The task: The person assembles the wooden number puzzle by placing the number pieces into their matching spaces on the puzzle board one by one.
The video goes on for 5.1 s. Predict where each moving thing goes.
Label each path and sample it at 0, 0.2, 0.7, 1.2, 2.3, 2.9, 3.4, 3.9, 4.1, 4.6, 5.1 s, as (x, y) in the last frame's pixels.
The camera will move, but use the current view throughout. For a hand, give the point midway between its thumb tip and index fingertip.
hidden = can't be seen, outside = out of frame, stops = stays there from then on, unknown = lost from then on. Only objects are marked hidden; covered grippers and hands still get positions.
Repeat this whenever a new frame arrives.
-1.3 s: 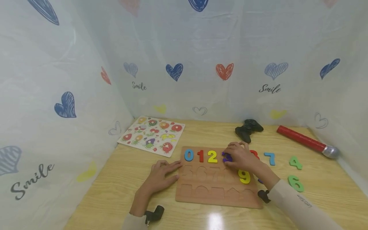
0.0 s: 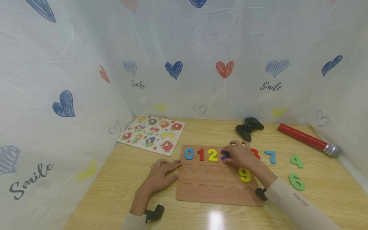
right hand: (222, 159) (222, 158) (225, 159) (241, 159) (269, 162) (282, 162) (287, 162) (293, 162) (294, 162) (295, 161) (290, 160)

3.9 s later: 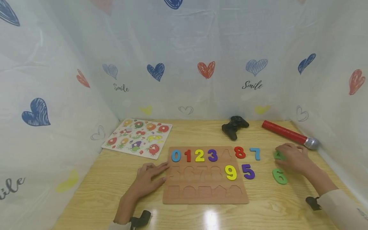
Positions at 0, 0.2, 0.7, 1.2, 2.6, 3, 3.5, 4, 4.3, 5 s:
green number 4 piece: (279, 155) (280, 155) (278, 154) (275, 154) (251, 153) (248, 154) (243, 153) (238, 154) (236, 154) (231, 155)
right hand: (276, 157) (277, 157) (278, 156) (273, 155) (250, 156) (245, 156) (241, 157) (235, 157) (233, 158) (228, 158)

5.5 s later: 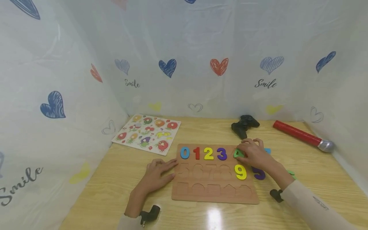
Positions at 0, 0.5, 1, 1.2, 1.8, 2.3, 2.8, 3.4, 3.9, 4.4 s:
right hand: (236, 156) (234, 156) (238, 155) (246, 157) (260, 163) (269, 168) (279, 174) (281, 177) (272, 175) (262, 174)

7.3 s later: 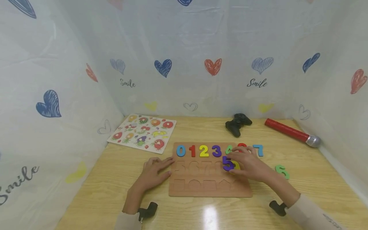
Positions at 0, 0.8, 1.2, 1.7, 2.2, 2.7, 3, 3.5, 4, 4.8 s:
purple number 5 piece: (228, 164) (220, 164) (217, 164) (210, 165) (204, 165) (199, 165) (196, 166) (191, 166) (188, 167) (182, 167)
right hand: (227, 166) (219, 167) (215, 168) (208, 168) (202, 168) (197, 168) (193, 169) (188, 170) (185, 169) (179, 171)

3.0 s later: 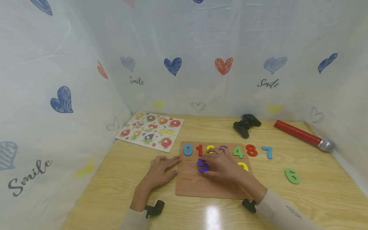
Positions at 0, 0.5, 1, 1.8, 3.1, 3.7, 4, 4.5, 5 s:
purple number 5 piece: (203, 165) (198, 166) (195, 166) (189, 167) stops
right hand: (201, 168) (196, 169) (193, 169) (187, 170) (199, 170) (217, 169) (225, 170) (238, 171) (253, 172)

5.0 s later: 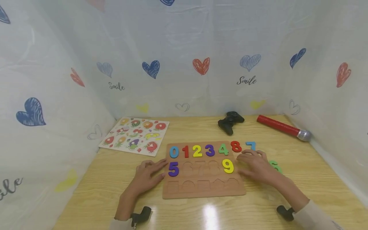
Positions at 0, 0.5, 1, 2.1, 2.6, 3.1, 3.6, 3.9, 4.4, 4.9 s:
green number 6 piece: (275, 166) (275, 166) (275, 166) (272, 167) (263, 166) (255, 165) (247, 164) (243, 164) (233, 165) (224, 165)
right hand: (237, 168) (253, 167) (262, 168) (269, 171) (260, 168) (252, 167) (245, 167) (239, 167) (230, 168) (221, 168)

